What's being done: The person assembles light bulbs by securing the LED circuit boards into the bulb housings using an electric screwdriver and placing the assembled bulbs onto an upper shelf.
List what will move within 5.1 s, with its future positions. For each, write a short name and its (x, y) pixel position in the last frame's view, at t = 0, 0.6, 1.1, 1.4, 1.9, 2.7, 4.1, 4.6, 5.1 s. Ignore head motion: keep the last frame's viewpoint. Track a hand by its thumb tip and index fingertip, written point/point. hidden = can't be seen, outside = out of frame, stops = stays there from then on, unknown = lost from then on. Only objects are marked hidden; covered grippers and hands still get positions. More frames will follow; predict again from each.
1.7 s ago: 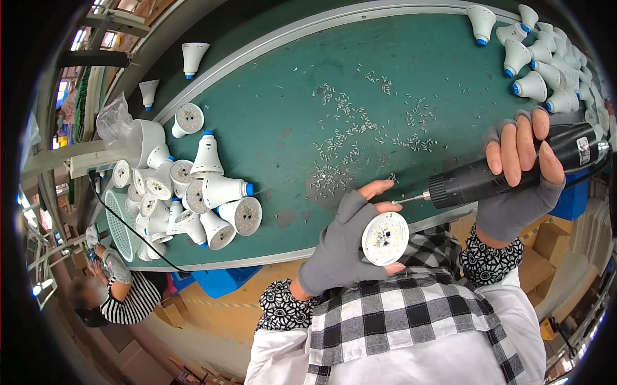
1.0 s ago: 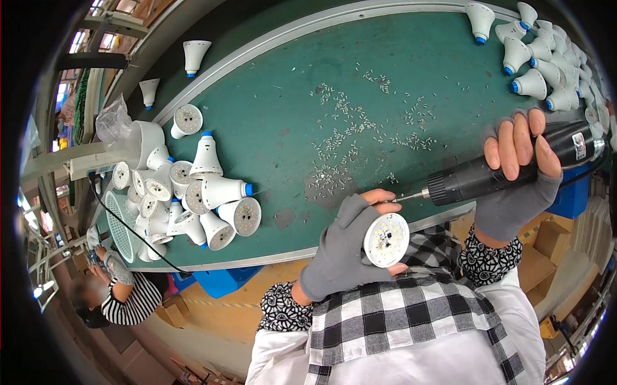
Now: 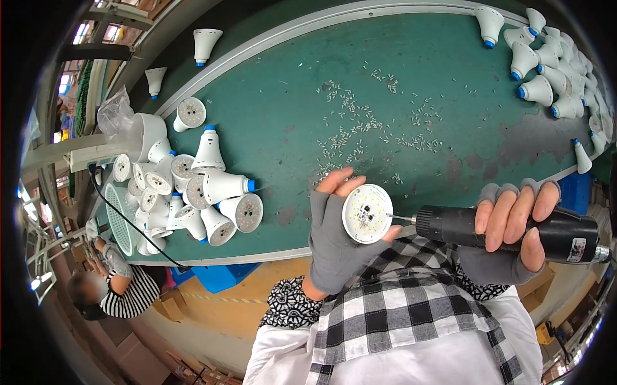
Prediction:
black electric screwdriver: (506, 232) (505, 234) (513, 228) (518, 232) (521, 239) (521, 240) (507, 276) (516, 284) (540, 244)
white LED bulb with blue base: (366, 214) (374, 218) (379, 212) (378, 206) (342, 207) (346, 219) (372, 208) (384, 206) (381, 184)
left hand: (392, 226)/(362, 180) (395, 223)/(372, 184) (398, 215)/(379, 180) (401, 208)/(380, 175) (284, 197)/(365, 163) (295, 195)/(383, 168) (401, 220)/(369, 178) (412, 218)/(390, 181) (398, 208)/(373, 170)
right hand: (533, 239)/(543, 207) (521, 245)/(535, 217) (518, 219)/(539, 199) (516, 213)/(538, 207) (564, 272)/(570, 231) (551, 269)/(566, 231) (523, 311)/(549, 255) (469, 317)/(519, 265) (586, 244)/(592, 211)

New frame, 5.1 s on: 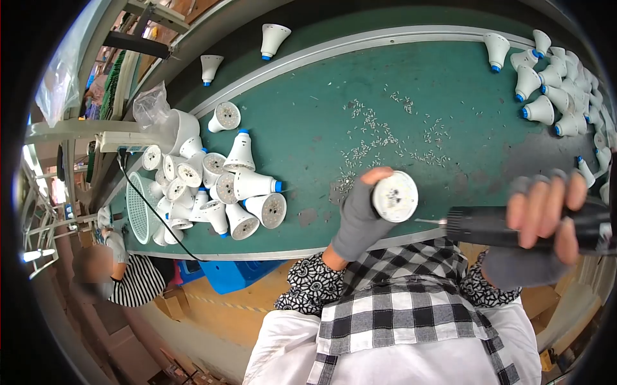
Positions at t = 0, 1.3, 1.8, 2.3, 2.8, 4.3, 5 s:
black electric screwdriver: (525, 227) (497, 159) (488, 118) (519, 136) (539, 139) (560, 130) (527, 227)
white LED bulb with blue base: (394, 196) outside stops
white LED bulb with blue base: (273, 39) (295, 24) (349, 172) (416, 172) (454, 185) (444, 201) (346, 207)
left hand: (407, 212)/(387, 174) (320, 27)/(311, 42) (363, 200)/(365, 171) (433, 220)/(429, 160) (459, 224)/(452, 158) (450, 236)/(445, 176) (388, 228)/(349, 173)
right hand: (568, 222)/(572, 196) (513, 136)/(511, 135) (491, 96)/(495, 97) (542, 115)/(538, 119) (560, 120)/(557, 120) (576, 128)/(570, 105) (563, 233)/(575, 197)

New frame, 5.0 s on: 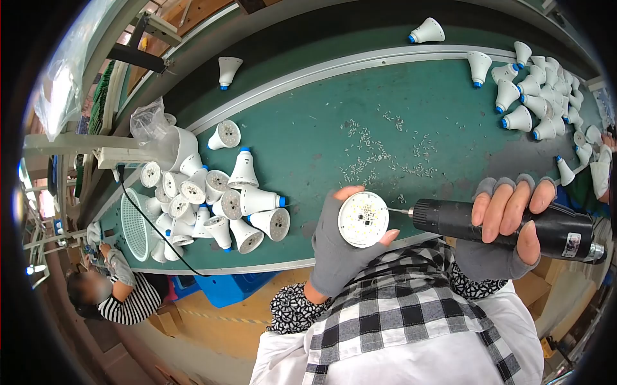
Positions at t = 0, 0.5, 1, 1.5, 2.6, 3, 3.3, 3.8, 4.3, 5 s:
black electric screwdriver: (503, 225) (504, 225) (497, 210) (477, 132) (480, 145) (478, 148) (483, 152) (492, 158) (473, 147) (476, 151)
white LED bulb with blue base: (363, 219) (374, 227) (378, 222) (350, 188) (387, 214) (387, 217) (387, 218) (370, 209) (376, 216) (380, 216)
left hand: (392, 233)/(357, 189) (402, 242)/(371, 200) (402, 236)/(376, 197) (342, 196)/(359, 176) (405, 243)/(396, 185) (402, 239)/(392, 188) (398, 237)/(392, 190) (388, 235)/(377, 191) (392, 233)/(381, 192) (394, 233)/(384, 191)
right hand: (529, 228)/(540, 202) (526, 225)/(538, 201) (495, 203)/(518, 188) (481, 111)/(484, 107) (499, 117)/(498, 118) (497, 121)/(496, 122) (500, 129)/(500, 122) (514, 137)/(511, 128) (484, 114)/(486, 121) (489, 120)/(490, 119)

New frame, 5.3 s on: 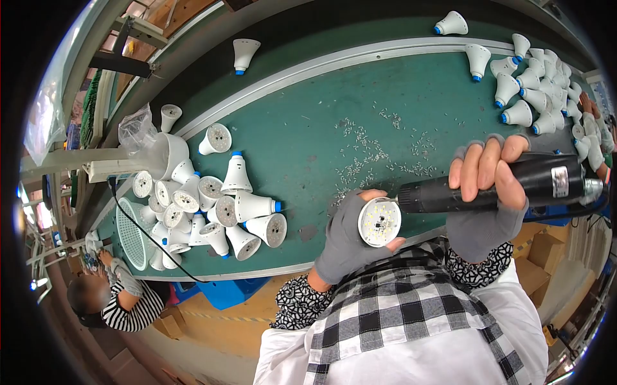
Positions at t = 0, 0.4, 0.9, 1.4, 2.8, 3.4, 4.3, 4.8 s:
black electric screwdriver: (490, 188) (493, 186) (473, 130) (468, 130) (481, 153) (504, 164) (484, 201) (482, 200)
white LED bulb with blue base: (379, 222) (386, 225) (345, 193) (354, 191) (389, 234) (366, 222) (375, 236) (377, 234)
left hand: (400, 241)/(382, 196) (404, 245)/(387, 199) (344, 200)/(352, 174) (371, 215)/(362, 182) (401, 262)/(400, 208) (382, 256)/(377, 195) (385, 265)/(388, 211) (398, 266)/(386, 209)
right hand: (501, 165)/(508, 157) (481, 173)/(496, 164) (468, 109)/(474, 104) (461, 108)/(466, 105) (498, 125)/(498, 122) (530, 146)/(528, 130) (496, 195)/(503, 169) (488, 197)/(499, 169)

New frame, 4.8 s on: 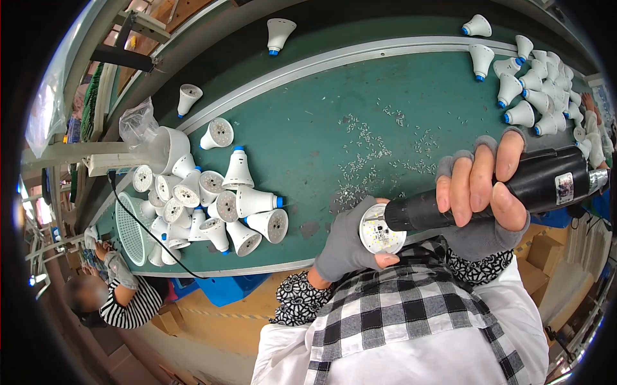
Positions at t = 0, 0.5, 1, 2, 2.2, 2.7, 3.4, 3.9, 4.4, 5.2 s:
black electric screwdriver: (490, 194) (495, 152) (502, 135) (473, 133) (464, 130) (471, 130) (473, 137) (473, 142) (475, 145) (495, 178)
white LED bulb with blue base: (382, 230) (382, 209) outside stops
white LED bulb with blue base: (280, 35) (280, 35) (280, 35) (344, 222) (355, 210) (369, 198) (385, 210) (387, 216) (391, 216) (384, 210)
left hand: (401, 262)/(389, 205) (396, 231)/(375, 186) (337, 7)/outside (306, 201)/(364, 189) (345, 225)/(372, 198) (389, 231)/(380, 185) (403, 243)/(395, 189) (406, 246)/(395, 191) (408, 245)/(398, 194) (405, 236)/(386, 189)
right hand: (496, 191)/(506, 165) (513, 128)/(512, 120) (511, 111)/(509, 110) (472, 111)/(476, 109) (458, 108)/(463, 105) (473, 105)/(475, 104) (484, 108)/(483, 115) (489, 110)/(488, 119) (492, 115)/(489, 115) (519, 164)/(525, 140)

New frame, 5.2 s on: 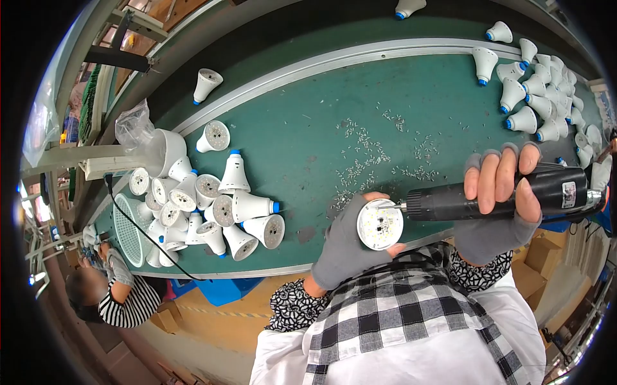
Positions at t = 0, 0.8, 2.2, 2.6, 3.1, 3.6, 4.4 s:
black electric screwdriver: (496, 197) (492, 198) (480, 142) (489, 156) (499, 156) (508, 164) (494, 191)
white LED bulb with blue base: (380, 224) (385, 231) (373, 212) (397, 224) (398, 233) (373, 224) (383, 237)
left hand: (401, 247)/(384, 198) (406, 252)/(387, 205) (390, 237)/(382, 190) (413, 255)/(410, 197) (409, 259)/(411, 208) (391, 257)/(379, 195) (393, 272)/(391, 213)
right hand: (522, 185)/(530, 159) (486, 198)/(503, 172) (488, 118)/(488, 119) (510, 127)/(508, 128) (514, 141)/(512, 130) (533, 146)/(531, 130) (497, 182)/(507, 154)

